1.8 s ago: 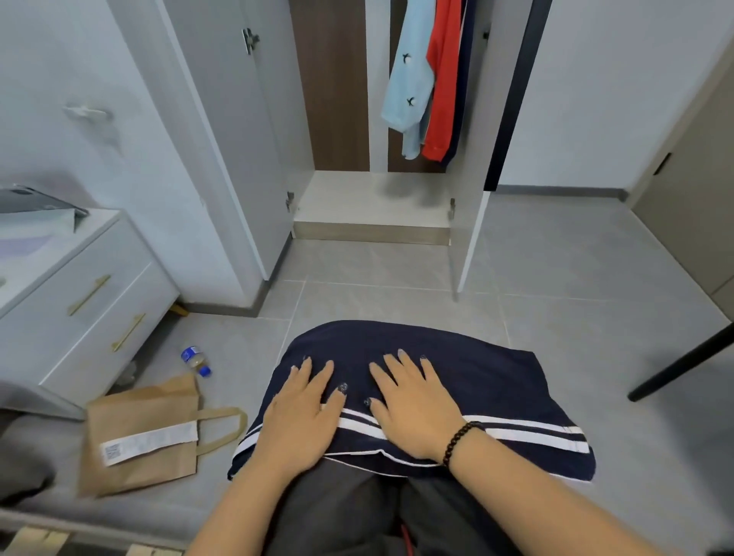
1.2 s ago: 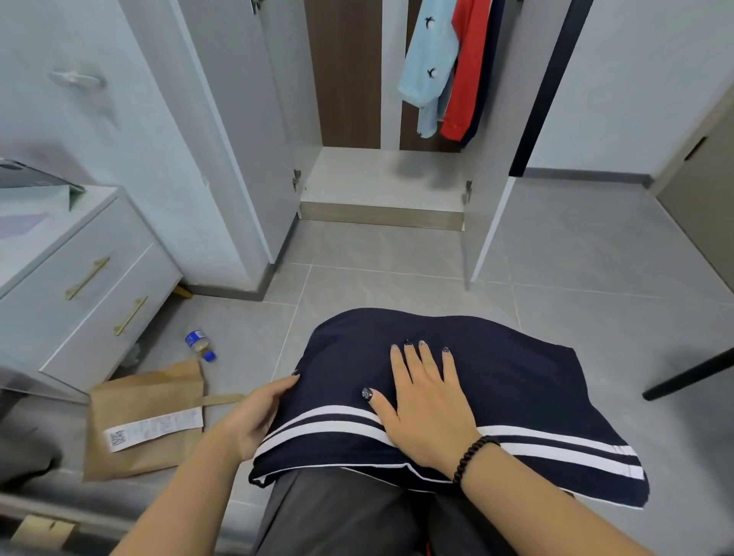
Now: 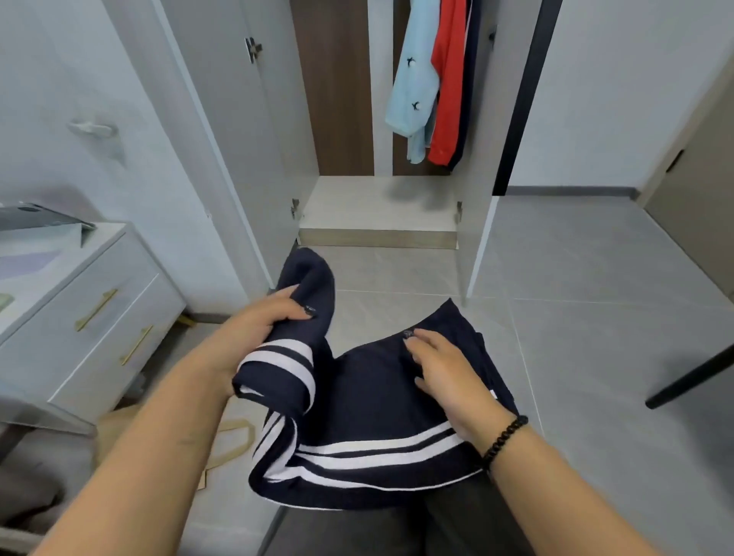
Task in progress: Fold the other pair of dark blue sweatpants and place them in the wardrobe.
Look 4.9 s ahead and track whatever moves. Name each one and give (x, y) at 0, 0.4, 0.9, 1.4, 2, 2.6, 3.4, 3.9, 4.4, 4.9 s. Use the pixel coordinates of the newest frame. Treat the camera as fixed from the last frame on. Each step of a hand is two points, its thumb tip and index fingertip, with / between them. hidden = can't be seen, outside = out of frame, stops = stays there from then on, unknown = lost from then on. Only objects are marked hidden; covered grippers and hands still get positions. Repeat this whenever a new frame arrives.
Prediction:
dark blue sweatpants with white stripes: (367, 407) (403, 384) (424, 391) (449, 395) (445, 404) (364, 423) (355, 408) (368, 368) (395, 197) outside
left hand: (315, 314)/(331, 297) (472, 382)/(465, 347) (391, 400)/(374, 352) (389, 392)/(396, 392) (401, 405)/(387, 367) (288, 422)/(294, 413) (274, 384)/(276, 389) (314, 366)/(318, 371) (342, 162)/(337, 188) outside
right hand: (405, 335)/(408, 329) (439, 334)/(426, 349) (471, 354)/(457, 338) (502, 361)/(496, 354) (362, 340)/(377, 334) (309, 340)/(325, 323) (360, 351)/(379, 362) (389, 325)/(381, 336) (438, 167)/(426, 188) outside

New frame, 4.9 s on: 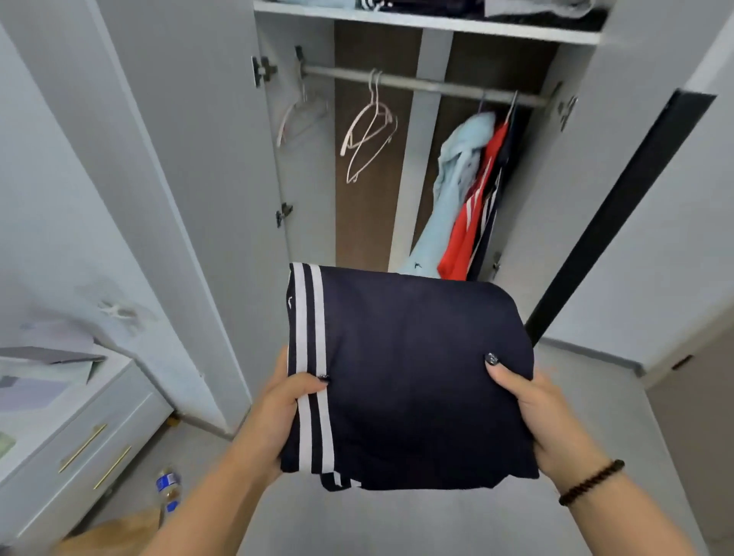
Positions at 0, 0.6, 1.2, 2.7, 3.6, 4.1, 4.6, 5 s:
dark blue sweatpants with white stripes: (407, 376) (398, 141) (375, 11) outside outside outside stops
left hand: (325, 386)/(325, 337) (332, 111)/(340, 111) outside outside outside/(390, 2) (372, 13)/(367, 4) (305, 58)/(294, 47) (230, 107)/(207, 105)
right hand: (483, 361)/(475, 341) (479, 146)/(504, 112) (433, 2)/outside outside outside (395, 6)/(404, 3) (337, 56)/(350, 36) (261, 106)/(257, 87)

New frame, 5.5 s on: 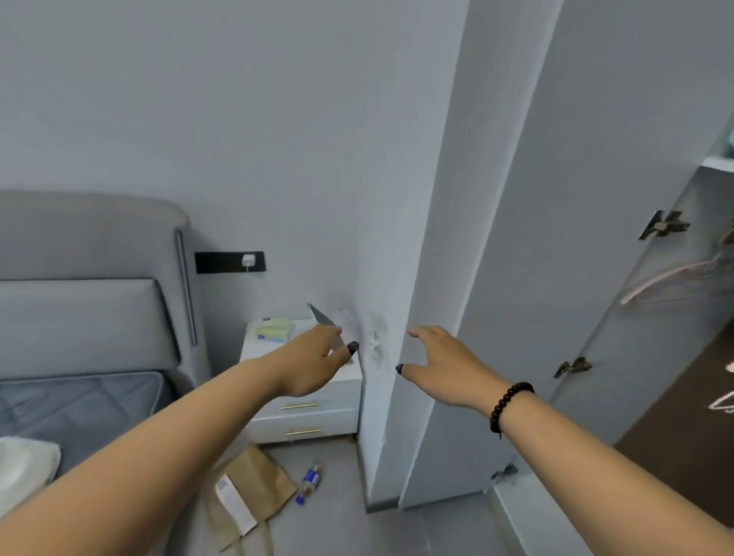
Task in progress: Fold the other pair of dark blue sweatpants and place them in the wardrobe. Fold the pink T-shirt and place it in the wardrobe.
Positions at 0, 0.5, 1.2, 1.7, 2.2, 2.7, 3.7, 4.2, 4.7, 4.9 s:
pink T-shirt with dog print: hidden outside outside outside outside outside outside outside outside (45, 403)
crumpled white garment: (23, 468) (23, 468) (23, 468) (23, 468) outside (4, 446) (60, 393) stops
left hand: (352, 345)/(343, 343) (142, 388)/(145, 380) outside/(2, 453) outside outside outside outside outside (49, 417)/(43, 394) (62, 420)/(65, 425)
right hand: (396, 361)/(407, 324) (176, 390)/(192, 358) (42, 433)/(55, 422) (45, 471)/(54, 468) outside/(20, 489) (19, 399)/(7, 399) (12, 487)/(20, 484) outside outside (0, 351)/(9, 309)

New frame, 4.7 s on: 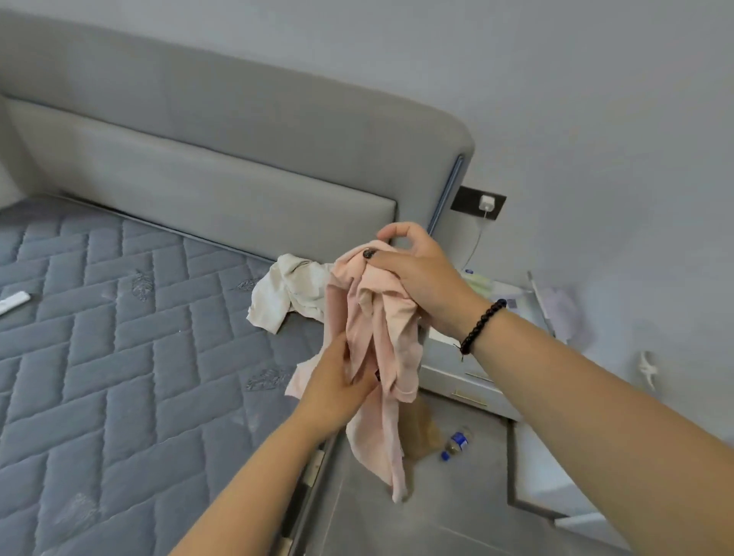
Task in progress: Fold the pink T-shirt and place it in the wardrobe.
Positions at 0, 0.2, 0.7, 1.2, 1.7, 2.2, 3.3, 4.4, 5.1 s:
pink T-shirt with dog print: (369, 344) (447, 392) outside outside hidden hidden (234, 425) (156, 517) (153, 509)
left hand: (379, 368)/(373, 338) (386, 373)/(391, 382) (326, 440)/(311, 426) outside unknown
right hand: (365, 258)/(373, 239) (434, 321)/(430, 259) (700, 488)/(671, 509) outside unknown

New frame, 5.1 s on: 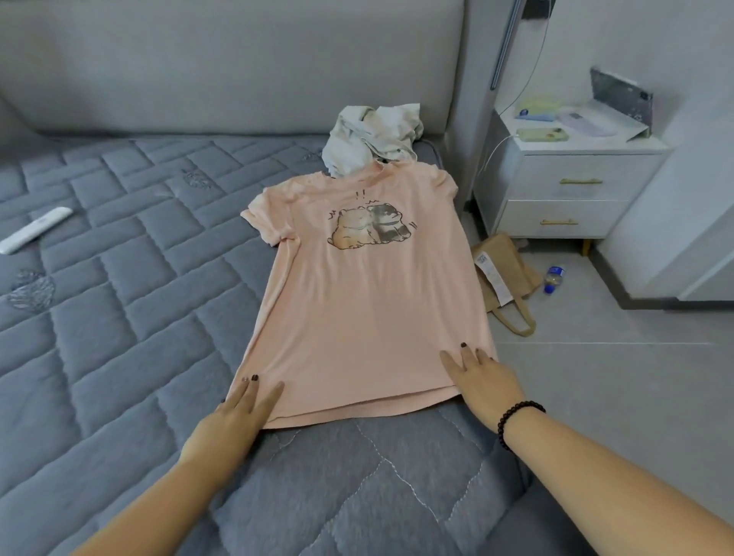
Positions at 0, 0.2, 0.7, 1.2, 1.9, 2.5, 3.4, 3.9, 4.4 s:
pink T-shirt with dog print: (367, 292) (362, 311) (357, 381) (360, 380) (365, 319) (359, 322) (366, 309) (368, 307) (360, 314)
left hand: (242, 424)/(279, 372) (223, 442)/(260, 391) (143, 552)/(222, 494) (326, 424)/(327, 409) (390, 282)/(382, 257) (389, 287)/(380, 263) (391, 284)/(381, 260) (391, 283)/(381, 260) (377, 273)/(366, 252)
right hand: (471, 375)/(444, 342) (465, 412)/(436, 374) (464, 536)/(431, 481) (466, 520)/(454, 504) (461, 297)/(464, 303) (476, 259)/(470, 257) (456, 242)/(462, 256) (443, 284)/(440, 281) (385, 269)/(386, 252)

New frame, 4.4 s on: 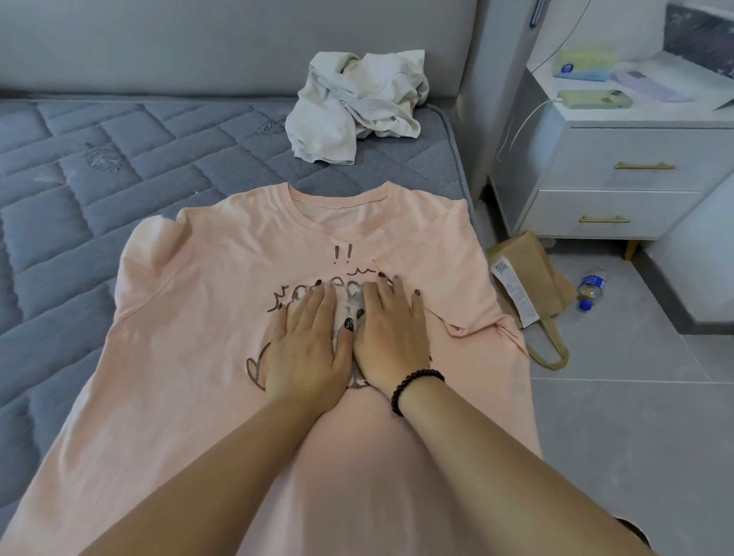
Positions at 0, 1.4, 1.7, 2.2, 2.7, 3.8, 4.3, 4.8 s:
pink T-shirt with dog print: (315, 395) (250, 330) (267, 345) (277, 348) (288, 348) (346, 333) stops
left hand: (345, 325)/(331, 283) (141, 277)/(153, 296) (179, 291)/(171, 282) (218, 341)/(238, 305) (225, 316)/(220, 266) (279, 202)/(272, 206) (278, 204)/(257, 180) (273, 202)/(246, 173)
right hand: (362, 312)/(367, 279) (200, 244)/(186, 245) (263, 221)/(251, 238) (200, 278)/(244, 254) (244, 265)/(237, 248) (305, 287)/(315, 247) (422, 209)/(422, 211) (412, 204)/(416, 186)

